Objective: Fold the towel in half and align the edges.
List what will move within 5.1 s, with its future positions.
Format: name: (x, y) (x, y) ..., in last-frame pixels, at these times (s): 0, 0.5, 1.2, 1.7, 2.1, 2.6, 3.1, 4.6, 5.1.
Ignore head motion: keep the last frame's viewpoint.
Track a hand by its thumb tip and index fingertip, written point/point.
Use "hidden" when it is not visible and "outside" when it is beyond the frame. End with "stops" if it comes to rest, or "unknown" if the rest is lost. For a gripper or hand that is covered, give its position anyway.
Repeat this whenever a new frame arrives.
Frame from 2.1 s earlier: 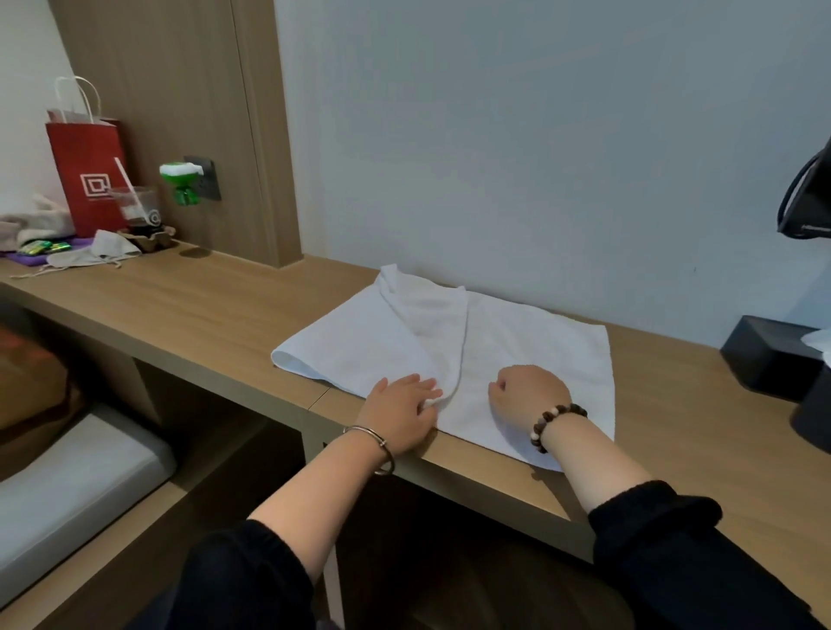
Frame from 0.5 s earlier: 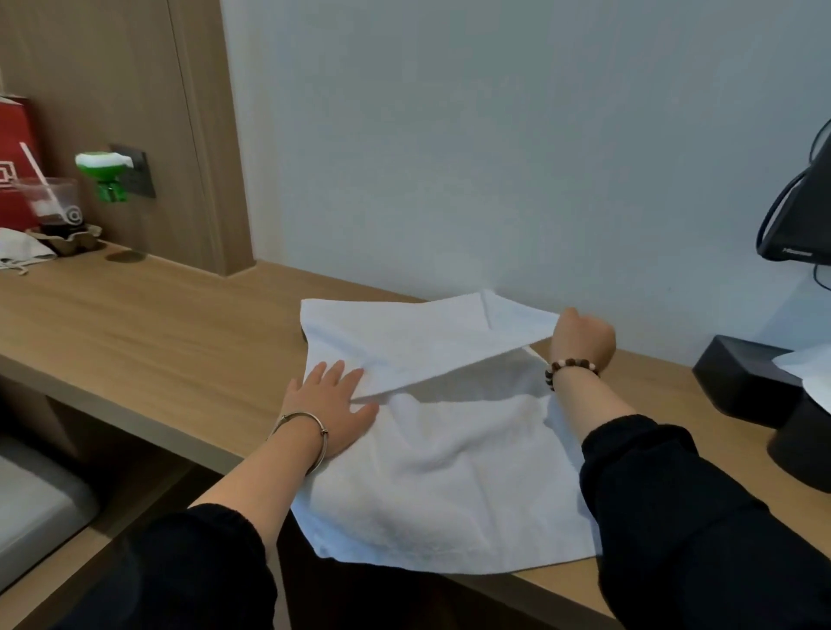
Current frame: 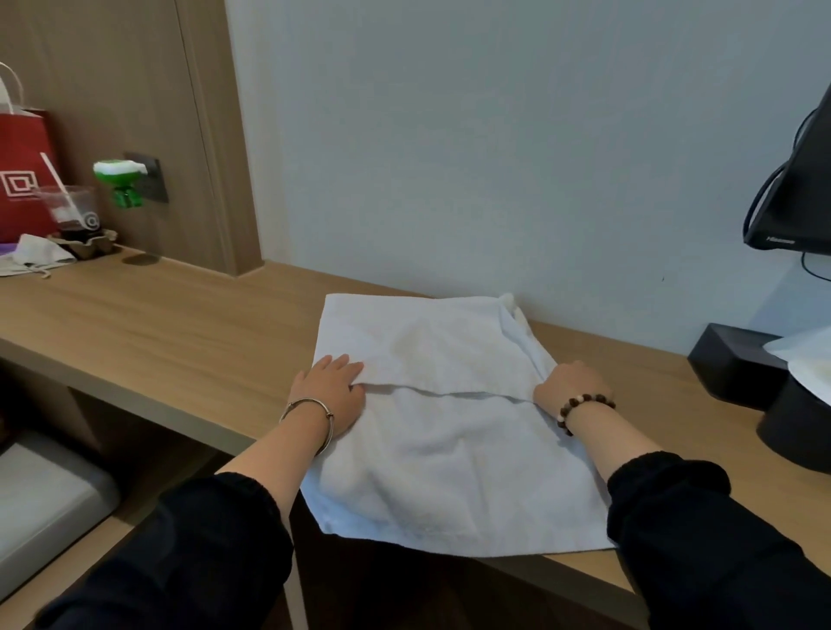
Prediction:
white towel: (448, 418) (434, 431) (435, 436) (430, 434) (430, 431) (428, 429) (434, 430) (454, 459) (442, 422)
left hand: (355, 381)/(361, 357) (439, 362)/(423, 336) (447, 384)/(433, 350) (447, 385)/(435, 351) (446, 385)/(434, 351) (445, 385)/(433, 352) (444, 384)/(432, 353) (379, 456)/(368, 441) (390, 428)/(387, 393)
right hand: (549, 390)/(558, 401) (547, 346)/(551, 371) (528, 325)/(507, 333) (530, 330)/(528, 333) (538, 327)/(535, 321) (564, 295)/(560, 310) (535, 316)/(536, 307) (516, 484)/(519, 465) (488, 434)/(491, 399)

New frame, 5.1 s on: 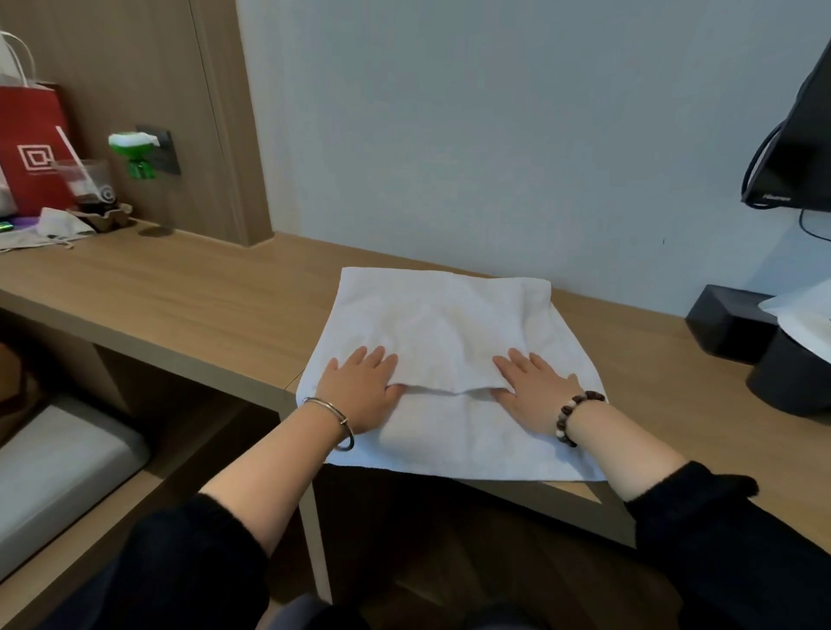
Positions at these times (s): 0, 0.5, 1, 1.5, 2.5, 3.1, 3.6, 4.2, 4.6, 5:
white towel: (448, 374) (451, 341) (449, 338) (457, 341) (462, 343) (464, 341) (463, 340) (456, 340) stops
left hand: (400, 378)/(396, 348) (438, 358)/(426, 322) (438, 356)/(419, 319) (415, 338)/(412, 339) (414, 373)/(420, 335) (380, 349)/(409, 340) (400, 378)/(411, 361) (530, 423)/(530, 416) (521, 418)/(527, 420) (524, 415)/(530, 417)
right hand: (490, 384)/(494, 354) (489, 347)/(492, 328) (549, 361)/(529, 353) (521, 388)/(518, 359) (620, 373)/(593, 360) (549, 400)/(554, 399) (602, 397)/(585, 407) (548, 435)/(540, 422) (538, 463)/(540, 453) (543, 443)/(540, 437)

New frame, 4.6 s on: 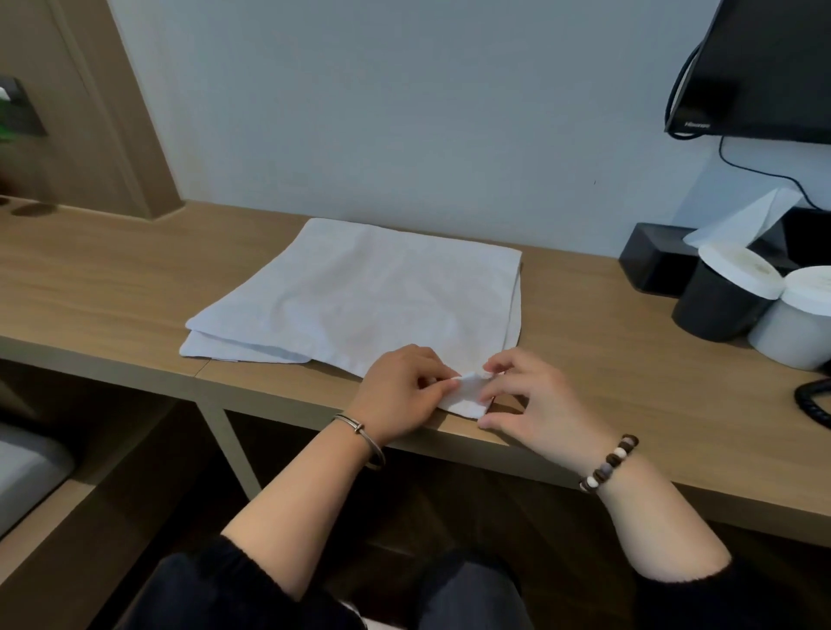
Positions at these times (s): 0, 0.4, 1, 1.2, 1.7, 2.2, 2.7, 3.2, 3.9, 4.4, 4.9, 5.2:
white towel: (383, 301) (380, 300) (377, 300) (377, 299) (324, 273) (350, 229) (370, 229) (370, 216) (237, 240) (211, 265) (185, 283) (180, 277)
left hand: (455, 375)/(462, 377) (457, 372)/(464, 374) (452, 374)/(464, 377) (453, 373)/(461, 380) (397, 256)/(379, 277) (381, 143)/(360, 139) (268, 145)/(230, 137) (170, 90)/(148, 108) outside outside (29, 30)/(16, 46) outside/(69, 16)
right hand: (474, 419)/(474, 408) (477, 398)/(475, 393) (472, 374)/(474, 375) (463, 376)/(460, 368) (434, 205)/(431, 201) outside outside outside (446, 42)/(425, 16) (367, 21)/(363, 50) (219, 68)/(245, 92) (184, 35)/(204, 64)

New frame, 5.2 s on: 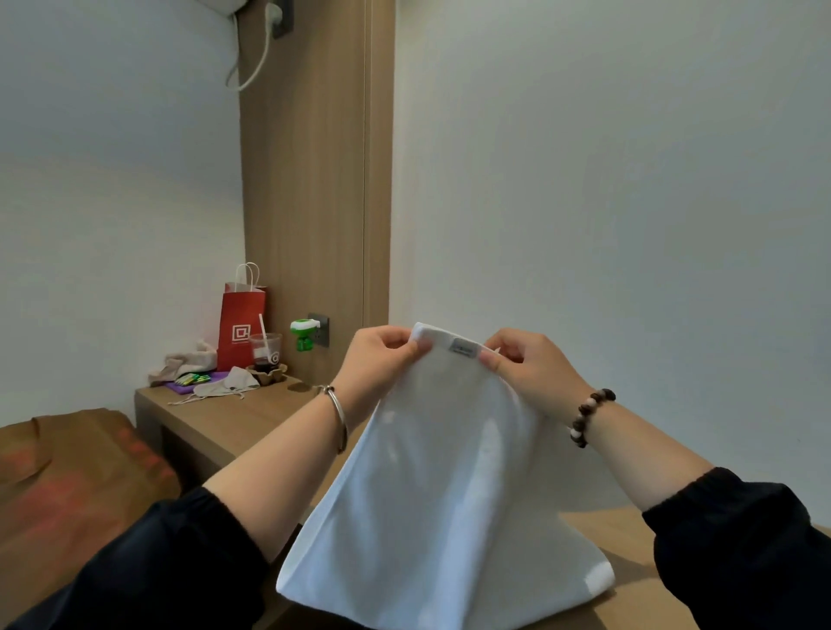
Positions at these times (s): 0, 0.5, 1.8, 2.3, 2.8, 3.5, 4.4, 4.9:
white towel: (444, 491) (464, 493) (366, 416) (427, 403) (436, 460) (468, 553) (463, 568) (461, 565)
left hand: (428, 340)/(432, 348) (461, 358)/(452, 373) (203, 261)/(208, 278) (291, 263)/(288, 286) (383, 384)/(357, 366) (427, 490)/(424, 471) (430, 493)/(419, 465) (429, 491)/(419, 465)
right hand: (477, 352)/(485, 367) (490, 326)/(510, 348) (532, 226)/(526, 226) (545, 231)/(545, 234) (503, 365)/(519, 358) (489, 492)/(495, 490) (497, 447)/(509, 445) (472, 448)/(486, 440)

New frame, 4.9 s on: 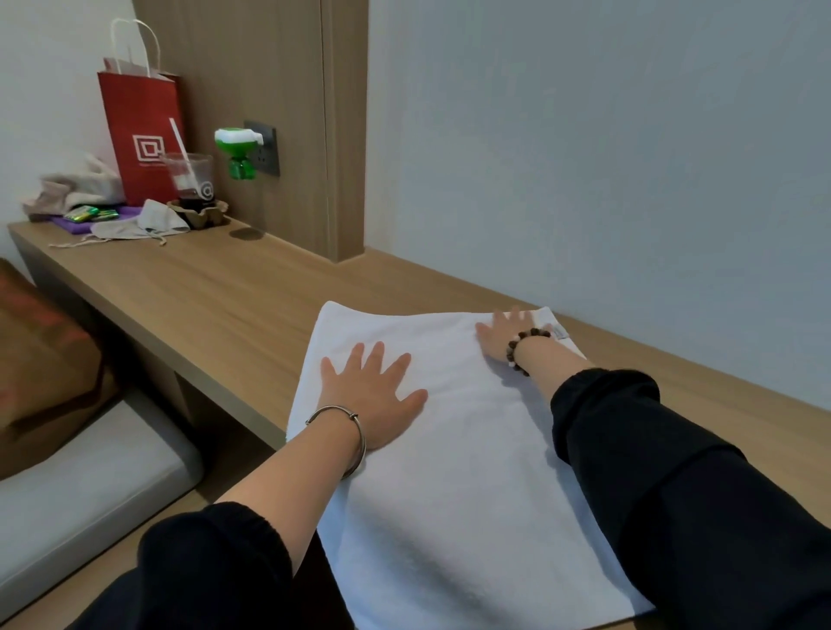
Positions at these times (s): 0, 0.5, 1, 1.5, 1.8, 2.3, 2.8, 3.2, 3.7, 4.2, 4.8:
white towel: (454, 468) (459, 450) (444, 453) (445, 435) (446, 416) (470, 342) (471, 370) (479, 369) (475, 371) (481, 378) (501, 390)
left hand: (420, 386)/(406, 348) (433, 352)/(427, 325) (348, 327)/(336, 306) (332, 316)/(312, 319) (326, 292)/(324, 299) (326, 302)/(329, 301) (332, 372)/(334, 396) (350, 397)/(365, 395) (348, 395)/(363, 395) (352, 399)/(385, 388) (358, 430)/(391, 428)
right hand: (480, 327)/(496, 316) (470, 344)/(478, 324) (518, 335)/(528, 320) (540, 318)/(544, 328) (547, 298)/(551, 304) (605, 274)/(596, 277) (620, 376)/(613, 401) (650, 371)/(626, 361) (620, 377)/(617, 366) (614, 388)/(607, 374) (667, 387)/(641, 385)

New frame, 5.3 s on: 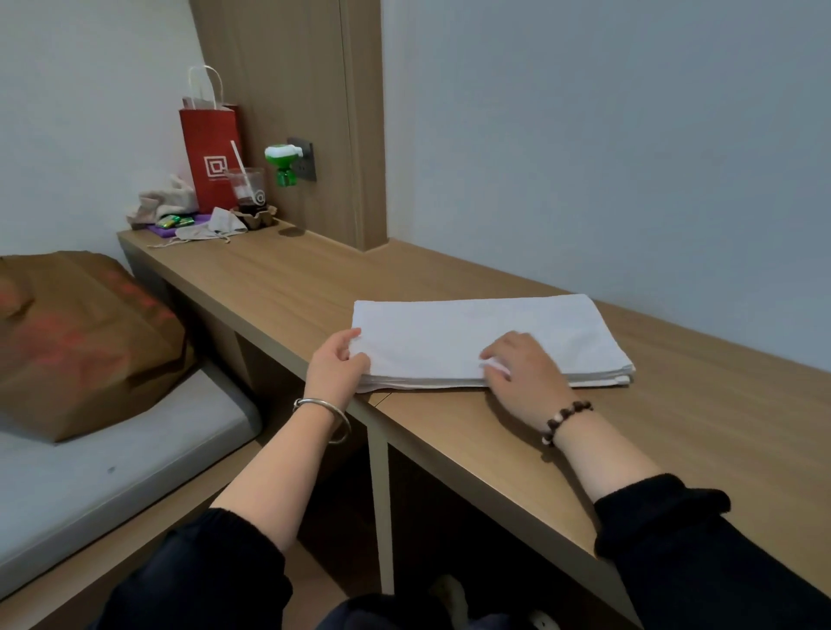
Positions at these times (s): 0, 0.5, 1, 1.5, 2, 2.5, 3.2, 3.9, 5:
left hand: (362, 356)/(364, 328) (367, 363)/(362, 345) (436, 363)/(438, 356) (432, 356)/(426, 367) (433, 355)/(427, 360) (432, 392)/(429, 391) (448, 371)/(445, 374) (438, 375)/(430, 391) (458, 354)/(454, 344)
right hand: (487, 359)/(480, 358) (454, 368)/(455, 360) (503, 364)/(492, 367) (487, 368)/(481, 369) (490, 376)/(484, 381) (492, 366)/(489, 371) (500, 368)/(497, 361) (518, 364)/(510, 369) (623, 336)/(617, 327)

